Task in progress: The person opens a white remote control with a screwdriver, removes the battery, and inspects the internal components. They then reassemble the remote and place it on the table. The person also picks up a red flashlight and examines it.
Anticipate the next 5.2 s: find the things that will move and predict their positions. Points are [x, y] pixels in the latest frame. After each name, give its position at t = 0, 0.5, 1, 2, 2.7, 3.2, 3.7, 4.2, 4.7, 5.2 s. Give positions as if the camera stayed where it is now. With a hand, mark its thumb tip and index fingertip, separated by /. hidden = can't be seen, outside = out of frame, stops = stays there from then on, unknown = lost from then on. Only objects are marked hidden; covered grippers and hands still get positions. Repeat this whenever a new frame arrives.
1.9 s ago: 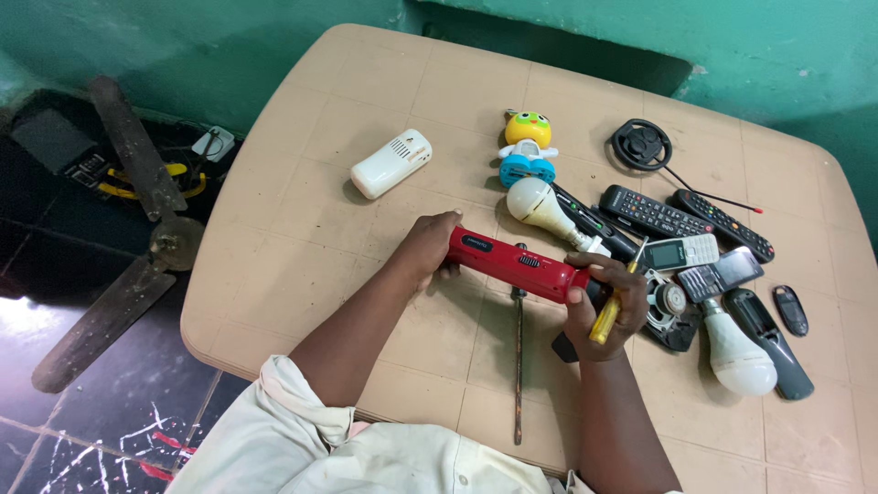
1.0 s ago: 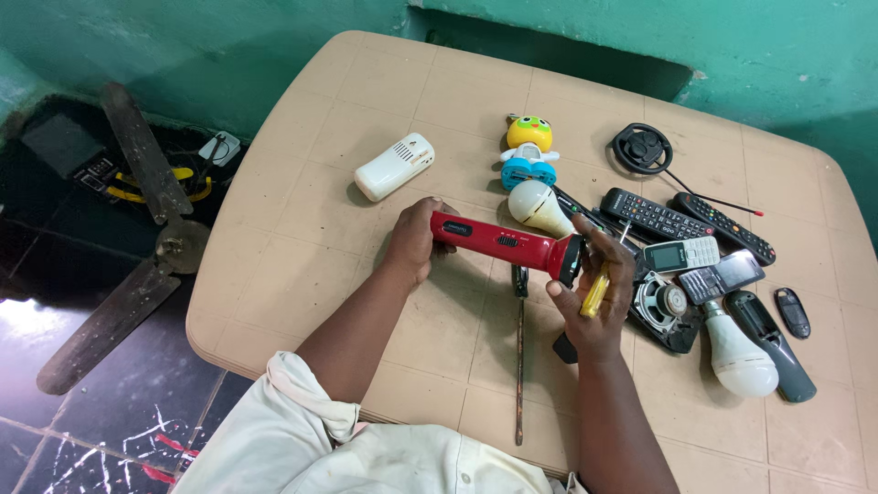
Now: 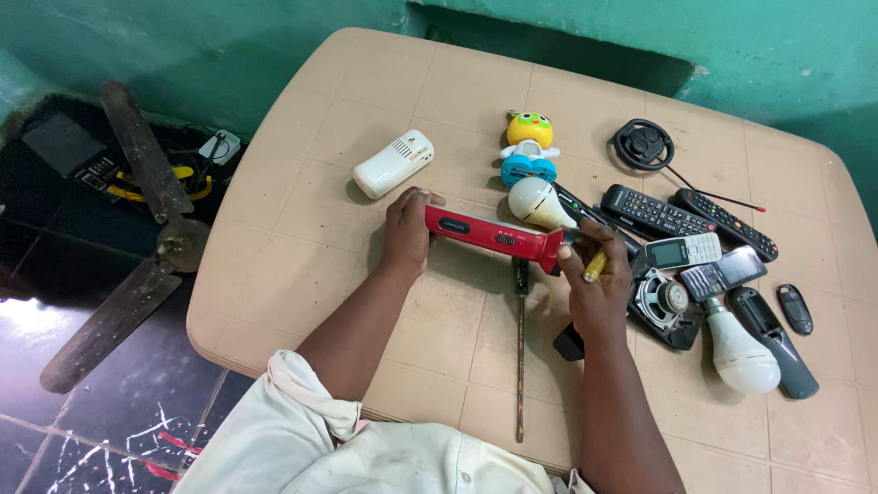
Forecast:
red flashlight body: [491, 235] [489, 228] [480, 214] [478, 210] [489, 220] [501, 229] [502, 228] [510, 232] [512, 234] [519, 234]
black flashlight head with silver reflector: [565, 252] [561, 239] [556, 211] [552, 211] [566, 227] [586, 238] [586, 236] [614, 220] [616, 212] [631, 223]
yellow-handled screwdriver: [598, 262] [594, 262] [538, 280] [517, 297] [520, 282] [604, 261] [607, 259] [629, 270] [619, 277] [624, 278]
long black-handled screwdriver: [521, 343] [521, 343] [523, 340] [498, 293] [486, 277] [472, 270] stops
left hand: [422, 194]/[438, 205] [417, 193]/[434, 203] [405, 188]/[423, 198] [403, 185]/[423, 196] [411, 190]/[430, 200] [422, 194]/[442, 206] [423, 194]/[443, 205] [429, 199]/[448, 211] [432, 207]/[453, 216] [436, 209]/[456, 216]
right hand: [560, 248]/[584, 221] [565, 249]/[577, 224] [505, 290]/[526, 267] [495, 303]/[493, 281] [508, 280]/[507, 266] [577, 253]/[592, 231] [585, 248]/[591, 220] [626, 247]/[605, 233] [617, 253]/[603, 242] [625, 253]/[609, 242]

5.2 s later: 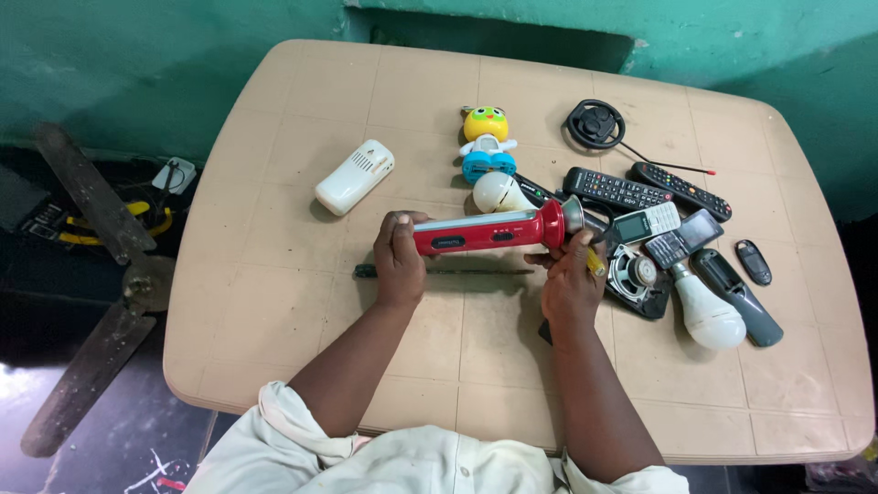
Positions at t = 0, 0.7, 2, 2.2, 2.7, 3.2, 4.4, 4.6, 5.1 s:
red flashlight body: [487, 232] [480, 228] [460, 228] [463, 226] [455, 254] [482, 249] [468, 229] [451, 203] [451, 203]
black flashlight head with silver reflector: [578, 220] [573, 215] [507, 247] [507, 247] [507, 247] [507, 247] [507, 247] [507, 247] [494, 243]
yellow-handled screwdriver: [593, 259] [596, 261] [538, 272] [565, 259] [547, 295] [569, 276] [588, 261] [552, 257] [530, 260]
left hand: [403, 220]/[424, 223] [398, 215]/[419, 219] [387, 205]/[409, 215] [387, 203]/[409, 213] [387, 195]/[414, 212] [421, 200]/[430, 227] [406, 206]/[414, 214] [376, 198]/[389, 210] [375, 199]/[388, 210]
right hand: [590, 235]/[574, 227] [591, 236]/[578, 225] [533, 276]/[529, 247] [558, 267]/[554, 240] [513, 286]/[528, 264] [554, 250]/[555, 237] [569, 238]/[579, 224] [524, 248]/[538, 233] [507, 264]/[518, 231]

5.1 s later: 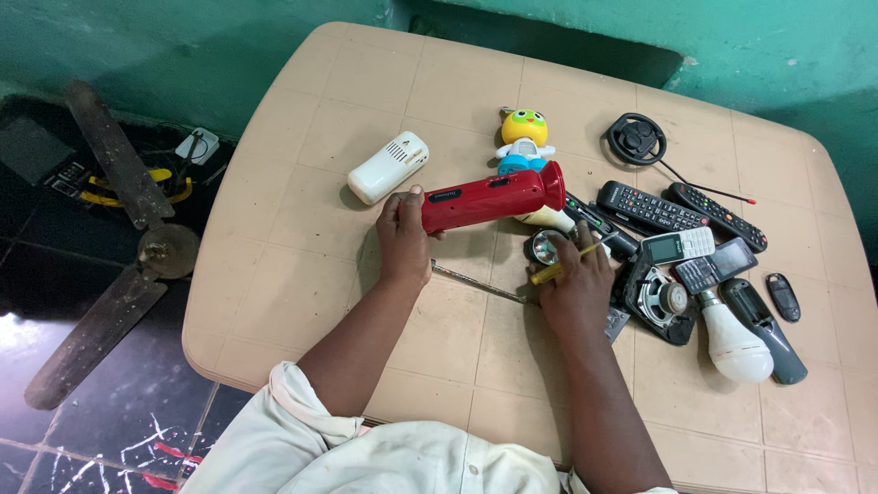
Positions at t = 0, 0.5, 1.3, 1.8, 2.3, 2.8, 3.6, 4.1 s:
red flashlight body: [490, 199] [490, 199] [500, 214] [502, 220] [503, 224] [501, 228] [500, 235] [504, 243]
black flashlight head with silver reflector: [546, 247] [559, 243] [601, 223] [604, 224] [597, 230] [587, 235] [586, 250] [588, 265]
yellow-handled screwdriver: [561, 266] [560, 268] [617, 274] [618, 277] [605, 276] [607, 272] [609, 271] [620, 278]
left hand: [413, 186]/[423, 199] [416, 187]/[426, 199] [426, 191]/[436, 205] [428, 195]/[440, 205] [432, 197]/[442, 208] [434, 198]/[443, 207] [440, 202]/[446, 207] [449, 209]/[453, 213]
right hand: [536, 267]/[552, 235] [546, 267]/[554, 254] [608, 250]/[601, 240] [611, 252]/[601, 241] [594, 253]/[581, 249] [595, 254]/[586, 242] [591, 255]/[594, 223] [606, 246]/[582, 240]

